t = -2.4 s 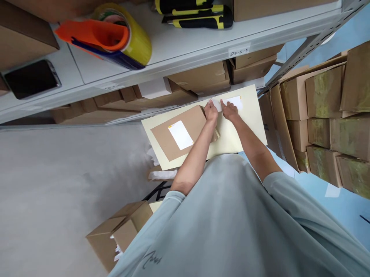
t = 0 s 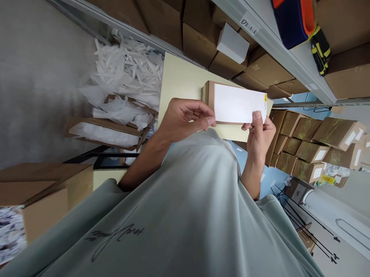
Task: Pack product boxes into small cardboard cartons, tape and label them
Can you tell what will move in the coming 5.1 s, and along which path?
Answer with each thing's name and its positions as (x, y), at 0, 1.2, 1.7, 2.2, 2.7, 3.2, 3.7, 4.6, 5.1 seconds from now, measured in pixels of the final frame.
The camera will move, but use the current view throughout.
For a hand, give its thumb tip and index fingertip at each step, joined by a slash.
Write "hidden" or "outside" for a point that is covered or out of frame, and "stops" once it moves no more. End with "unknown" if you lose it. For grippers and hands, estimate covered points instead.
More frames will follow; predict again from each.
white shipping label with yellow corner: (240, 105) (221, 116) (238, 127) (224, 124) (234, 113) (243, 117) (255, 115) (235, 106) (232, 106)
left hand: (221, 120)/(212, 121) (209, 121)/(209, 119) (145, 75)/(134, 88) (172, 72)/(162, 77) (228, 119)/(223, 120) (248, 125)/(238, 122) (247, 126)/(236, 121) (233, 106)/(225, 108) (228, 107)/(223, 107)
right hand: (257, 110)/(247, 124) (233, 117)/(233, 122) (246, 131)/(246, 136) (240, 129)/(238, 134) (222, 134)/(219, 134) (249, 123)/(244, 126) (262, 122)/(255, 125) (239, 106)/(239, 108) (236, 104)/(237, 107)

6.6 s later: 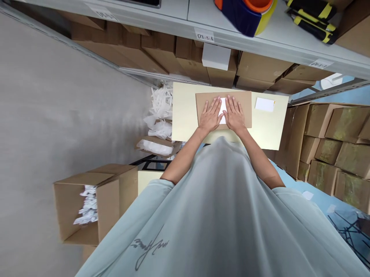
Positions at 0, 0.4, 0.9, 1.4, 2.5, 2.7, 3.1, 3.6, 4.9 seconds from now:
taped brown cardboard carton: (224, 111) (224, 111) (224, 111) (224, 111) (228, 126) (234, 132) (256, 155) outside outside
white shipping label with yellow corner: (222, 111) (222, 111) (222, 111) (222, 111) hidden hidden hidden outside outside
left hand: (225, 113)/(223, 101) (225, 120)/(223, 105) (224, 120)/(222, 107) (223, 117)/(221, 104) (206, 124)/(205, 118) (213, 127)/(212, 128) (238, 140)/(231, 138) (353, 207)/(333, 190) outside
right hand: (223, 110)/(224, 98) (222, 115)/(221, 103) (223, 111)/(224, 100) (223, 111)/(224, 100) (256, 133)/(253, 127) (257, 141)/(255, 138) (276, 175)/(277, 166) outside outside

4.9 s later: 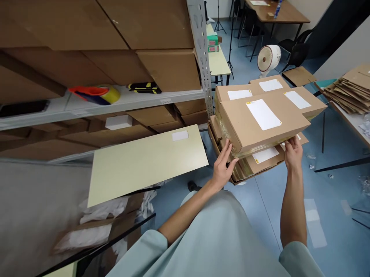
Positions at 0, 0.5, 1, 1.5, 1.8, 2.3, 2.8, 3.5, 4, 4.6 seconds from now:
white shipping label with yellow corner: (264, 114) (271, 123) stops
left hand: (237, 160)/(232, 144) (194, 173)/(195, 163) outside unknown
right hand: (283, 139)/(286, 131) (234, 169)/(239, 166) outside unknown

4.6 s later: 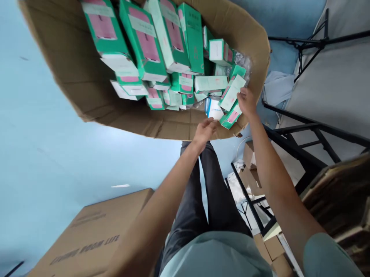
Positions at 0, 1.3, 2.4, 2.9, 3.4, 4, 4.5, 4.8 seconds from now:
green and white product box: (232, 92) (219, 163) outside outside outside outside outside outside
left hand: (216, 120)/(215, 119) (216, 243)/(201, 211) outside outside outside outside outside outside
right hand: (235, 89)/(236, 88) (254, 174)/(257, 169) outside outside outside outside outside outside

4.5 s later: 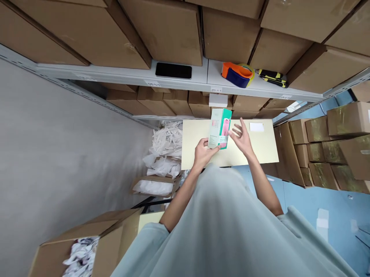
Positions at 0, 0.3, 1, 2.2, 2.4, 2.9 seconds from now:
green and white product box: (220, 129) (227, 128) (226, 126) (227, 131) stops
left hand: (221, 146)/(212, 140) (230, 145)/(219, 139) (229, 144)/(218, 137) (226, 148)/(218, 141) (224, 150)/(218, 145) (228, 150)/(219, 142)
right hand: (227, 132)/(236, 117) (230, 113)/(230, 109) (232, 116)/(235, 104) (227, 122)/(232, 109) (230, 122)/(232, 110) (231, 121)/(235, 110)

